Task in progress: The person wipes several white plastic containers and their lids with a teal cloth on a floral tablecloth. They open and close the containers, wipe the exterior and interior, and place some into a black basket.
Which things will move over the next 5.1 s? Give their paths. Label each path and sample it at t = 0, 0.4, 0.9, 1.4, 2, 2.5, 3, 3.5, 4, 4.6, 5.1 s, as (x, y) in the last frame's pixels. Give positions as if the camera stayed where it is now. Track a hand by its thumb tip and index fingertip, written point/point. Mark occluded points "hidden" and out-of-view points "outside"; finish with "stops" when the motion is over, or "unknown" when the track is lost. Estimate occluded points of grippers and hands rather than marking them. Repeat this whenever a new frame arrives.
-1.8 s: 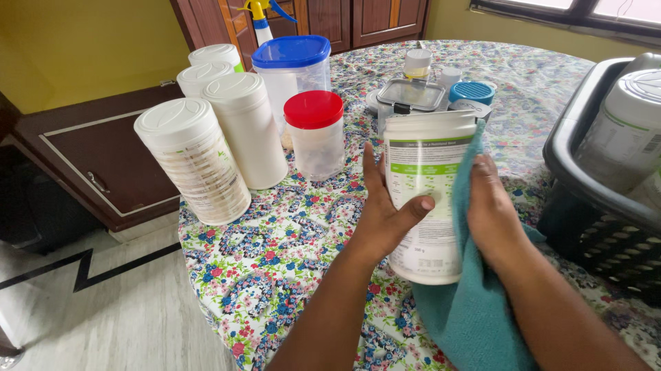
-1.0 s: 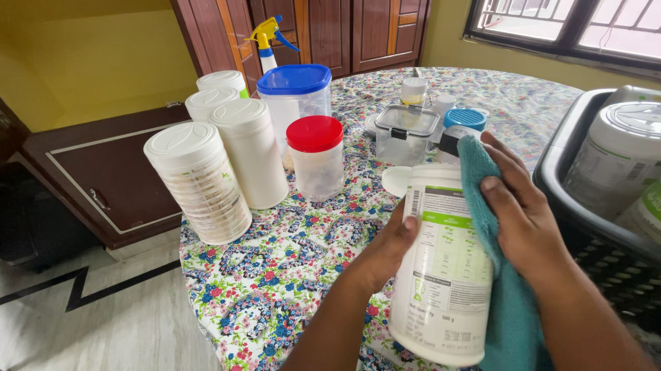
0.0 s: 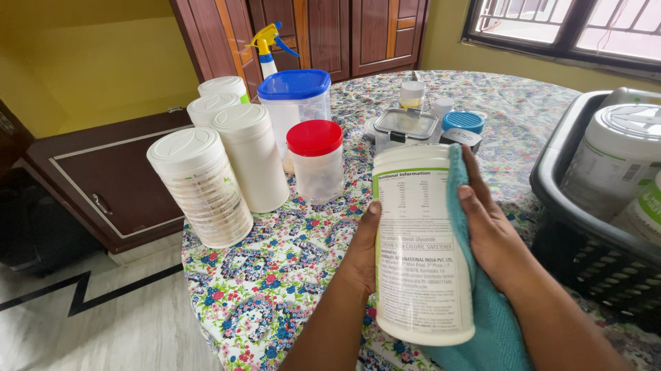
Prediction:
white Herbalife container with green label: (421, 245) (446, 229) (436, 238) (433, 254) (405, 325) (419, 321) (402, 305) (360, 285) (375, 268) (391, 243) (389, 245)
teal cloth: (487, 299) (509, 294) (500, 289) (508, 314) outside outside outside outside outside (463, 355) (457, 330)
left hand: (376, 196)/(424, 194) (407, 213)/(383, 171) (424, 220)/(392, 181) (466, 307)/(404, 205) outside/(382, 320) outside/(382, 339) outside/(357, 303) (409, 363)/(393, 296) outside/(328, 248) (449, 349)/(345, 224) (431, 319)/(356, 225)
right hand: (463, 189)/(464, 150) (462, 193)/(468, 142) (461, 195)/(468, 154) (498, 227)/(525, 167) outside outside outside (431, 328)/(441, 295) (423, 328)/(456, 274) (421, 317)/(419, 285) (407, 296)/(409, 275)

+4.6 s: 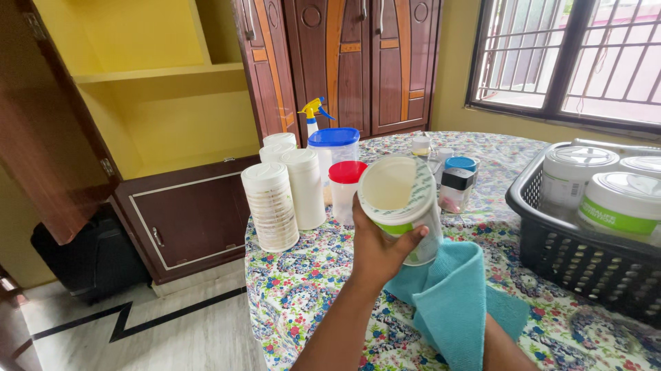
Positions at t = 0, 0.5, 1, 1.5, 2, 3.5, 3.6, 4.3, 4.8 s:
white Herbalife container with green label: (403, 209) (402, 218) (336, 216) (332, 210) stops
teal cloth: (456, 297) (458, 299) (496, 287) (519, 293) (507, 277) (496, 271) (495, 272) (496, 271) (488, 258)
round white plastic lid: (422, 207) (422, 207) (422, 207) (422, 207) (422, 207) (414, 217) (411, 218) (406, 216) (428, 211)
left hand: (429, 230)/(378, 182) (424, 234)/(383, 191) (356, 218)/(302, 194) (383, 251)/(387, 227) (436, 231)/(425, 203) (449, 259)/(434, 231) (450, 259)/(432, 230) (452, 259)/(421, 229) (426, 221)/(417, 208)
right hand: (426, 271)/(425, 254) (419, 274)/(421, 261) (478, 243)/(471, 215) (437, 260)/(449, 249) (435, 255)/(445, 235) (458, 231)/(475, 213) (458, 232)/(475, 214) (457, 233)/(475, 214) (459, 224)/(472, 204)

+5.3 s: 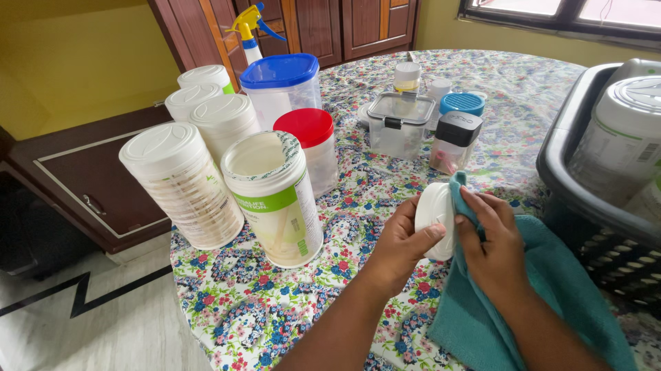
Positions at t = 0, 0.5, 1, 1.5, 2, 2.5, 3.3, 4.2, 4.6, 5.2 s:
teal cloth: (518, 283) (524, 289) (522, 291) stops
round white plastic lid: (437, 221) (422, 217) (426, 219) (422, 213) (417, 217) (432, 210) (445, 224) (443, 247) (449, 233) (442, 236)
left hand: (439, 226)/(439, 200) (419, 211)/(413, 195) (436, 222)/(427, 206) (421, 208)/(415, 197) (393, 198)/(415, 190) (440, 214)/(450, 205) (452, 234)/(457, 218) (451, 235)/(453, 227) (457, 237)/(468, 220) (426, 217)/(447, 207)
right hand: (460, 219)/(466, 190) (437, 243)/(440, 213) (457, 221)/(454, 222) (445, 232)/(461, 202) (431, 233)/(432, 205) (461, 232)/(455, 203) (477, 222)/(473, 197) (471, 238)/(455, 221) (478, 234)/(458, 214) (471, 235)/(449, 209)

